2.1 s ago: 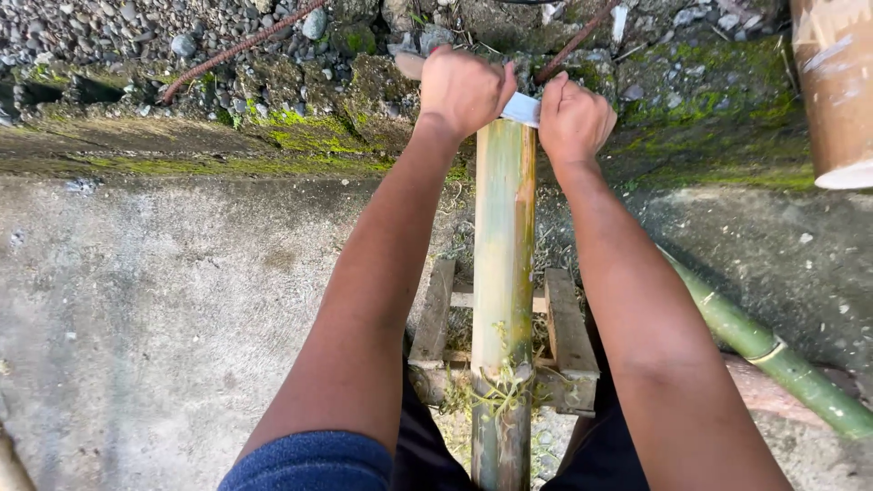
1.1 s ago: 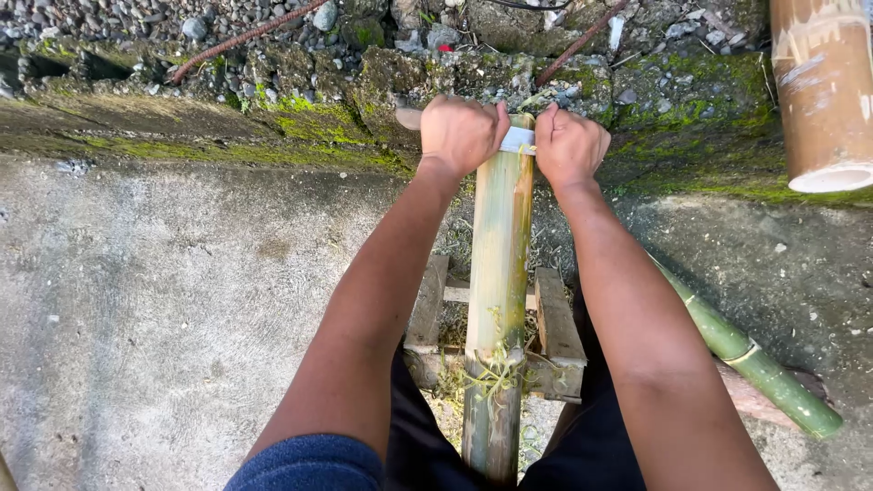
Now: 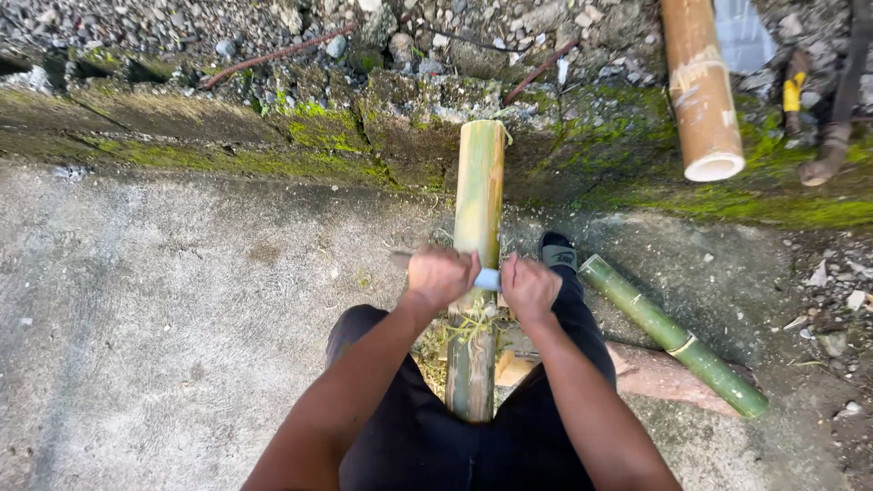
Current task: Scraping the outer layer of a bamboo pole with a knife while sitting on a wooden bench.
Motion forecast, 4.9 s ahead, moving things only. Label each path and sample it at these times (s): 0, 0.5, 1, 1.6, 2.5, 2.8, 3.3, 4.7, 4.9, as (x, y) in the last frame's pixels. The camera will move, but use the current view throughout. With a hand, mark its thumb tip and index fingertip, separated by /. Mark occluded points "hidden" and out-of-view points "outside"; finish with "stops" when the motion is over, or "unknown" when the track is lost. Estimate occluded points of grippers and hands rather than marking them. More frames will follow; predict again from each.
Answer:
large knife with wooden handle: (482, 278) (487, 211) (486, 115) (484, 142) (481, 215) (483, 268) (483, 279) (479, 193) (482, 132)
left hand: (478, 253)/(457, 272) (481, 184)/(460, 203) (485, 84)/(463, 103) (478, 112)/(460, 132) (474, 190)/(458, 210) (476, 241)/(458, 260) (475, 255)/(459, 275) (475, 166)/(452, 187) (484, 102)/(457, 122)
right hand: (511, 252)/(516, 273) (512, 184)/(519, 208) (520, 89)/(518, 111) (511, 114)/(514, 132) (506, 193)/(511, 209) (510, 242)/(513, 260) (511, 252)/(514, 270) (510, 166)/(506, 188) (514, 110)/(510, 131)

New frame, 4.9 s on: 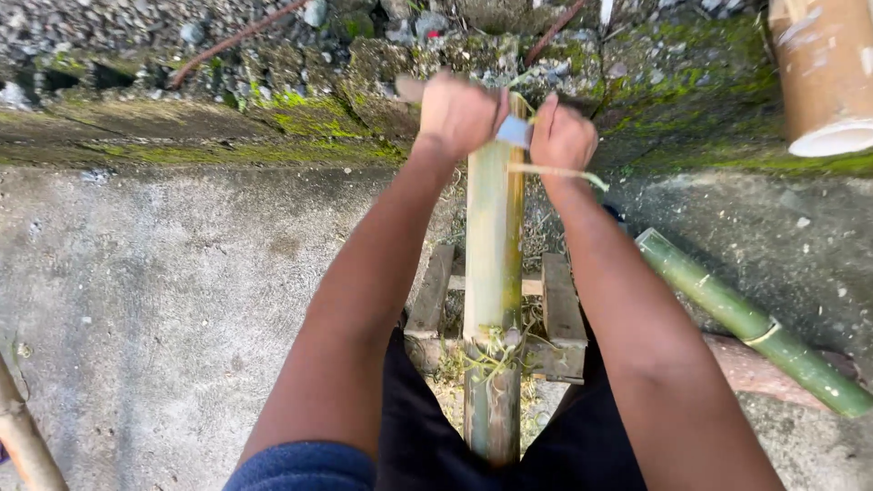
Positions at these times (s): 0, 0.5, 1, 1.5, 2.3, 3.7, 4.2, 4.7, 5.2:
large knife with wooden handle: (507, 128) (509, 88) (510, 81) (512, 108) (503, 211) (505, 317) (502, 330) (502, 322) (486, 320)
left hand: (507, 93)/(475, 120) (513, 48)/(489, 63) (511, 53)/(498, 57) (509, 65)/(482, 97) (496, 184)/(474, 208) (492, 298)/(475, 319) (493, 305)/(476, 324) (497, 300)/(477, 324) (498, 328)/(463, 318)
right hand: (549, 96)/(544, 122) (555, 57)/(547, 84) (560, 50)/(552, 81) (553, 72)/(553, 97) (540, 179)/(539, 202) (537, 285)/(539, 303) (535, 297)/(538, 313) (530, 294)/(534, 313) (598, 285)/(594, 285)

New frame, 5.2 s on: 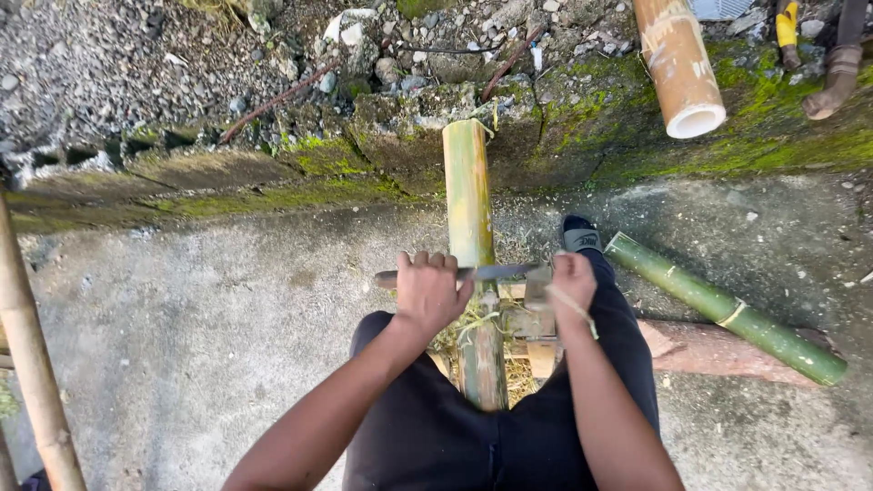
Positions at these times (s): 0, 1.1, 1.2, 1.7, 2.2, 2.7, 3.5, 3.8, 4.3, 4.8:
large knife with wooden handle: (464, 274) (447, 152) (444, 147) (440, 147) (421, 168) (468, 130) (467, 134) (467, 135) (468, 137) (471, 168)
thick, partly scraped bamboo pole: (473, 259) (486, 263) (486, 269) (488, 286) (500, 279) stops
left hand: (473, 278)/(446, 275) (433, 169)/(416, 178) (431, 160)/(416, 170) (428, 159)/(413, 169) (414, 170)/(400, 179) (456, 107)/(444, 137) (447, 116)/(446, 136) (445, 116)/(445, 136) (448, 120)/(447, 140) (450, 150)/(448, 171)
right hand: (563, 254)/(561, 257) (496, 212)/(460, 225) (494, 223)/(465, 234) (471, 253)/(482, 248) (503, 223)/(515, 224) (479, 100)/(503, 116) (492, 106)/(502, 116) (494, 106)/(500, 115) (495, 109)/(505, 119) (494, 139)/(507, 152)

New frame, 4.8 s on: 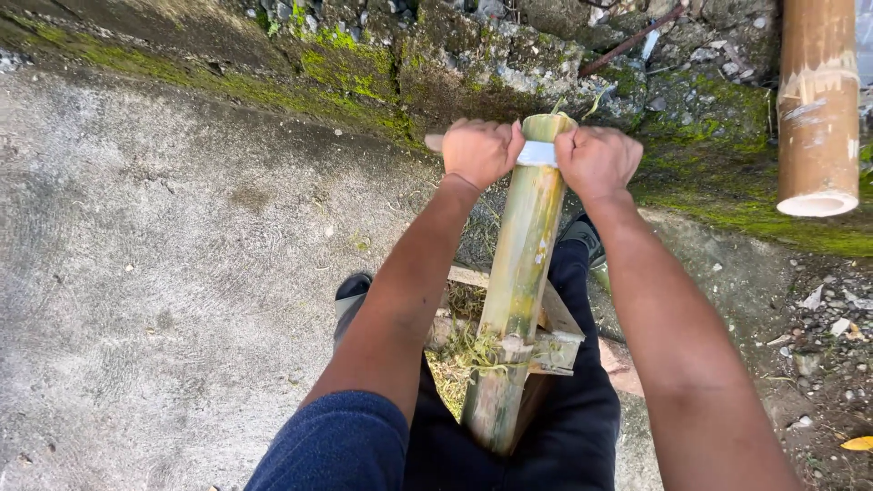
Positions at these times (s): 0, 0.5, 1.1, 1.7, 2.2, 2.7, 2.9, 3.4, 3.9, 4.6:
large knife with wooden handle: (531, 153) (517, 233) (495, 306) (537, 159) (542, 107) (529, 172) (520, 211) (502, 300) (521, 239) (538, 117)
left hand: (519, 124)/(502, 147) (505, 208)/(488, 227) (489, 286)/(470, 295) (532, 129)/(506, 157) (535, 71)/(516, 102) (518, 141)/(500, 175) (510, 182)/(489, 217) (491, 274)/(478, 290) (512, 210)/(492, 233) (530, 81)/(514, 104)
right hand: (571, 128)/(577, 147) (554, 213)/(563, 230) (535, 292)/(538, 305) (556, 119)/(576, 149) (583, 78)/(584, 95) (556, 141)/(565, 161) (547, 181)/(555, 207) (531, 277)/(538, 295) (550, 210)/(556, 234) (576, 89)/(579, 107)

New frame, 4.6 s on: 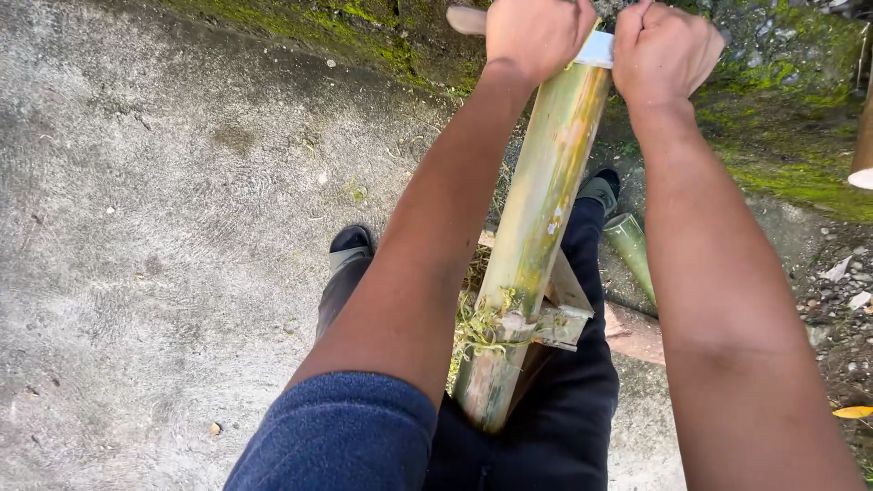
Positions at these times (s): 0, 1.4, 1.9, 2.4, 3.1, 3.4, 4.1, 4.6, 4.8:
large knife with wooden handle: (588, 48) (519, 285) (531, 210) (513, 274) (510, 272) (520, 211) (501, 256) (524, 196) (507, 256)
left hand: outside/(559, 29) (509, 254)/(485, 274) (520, 175)/(501, 204) (506, 242)/(484, 264) (499, 243)/(479, 259) (510, 183)/(490, 204) (493, 229)/(473, 249) (515, 163)/(487, 199) (496, 234)/(484, 240)
right hand: (643, 9)/(641, 35) (553, 269)/(556, 281) (567, 178)/(571, 198) (547, 249)/(551, 267) (542, 251)/(548, 276) (556, 182)/(558, 208) (535, 231)/(540, 251) (564, 155)/(568, 181) (544, 224)/(549, 246)

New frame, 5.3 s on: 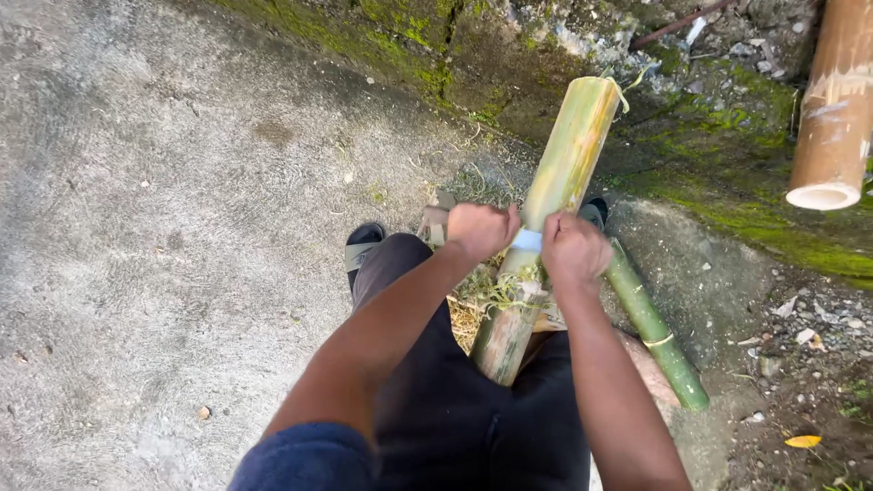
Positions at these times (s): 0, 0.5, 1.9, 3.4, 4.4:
large knife with wooden handle: (522, 239) (520, 263) (517, 232) (586, 99) (581, 111)
left hand: (517, 213)/(497, 237) (509, 242)/(505, 235) (505, 204)/(486, 225) (593, 58)/(558, 90) (585, 74)/(557, 105)
right hand: (558, 215)/(558, 235) (560, 238)/(560, 257) (552, 205)/(554, 219) (624, 68)/(622, 92) (617, 84)/(617, 106)

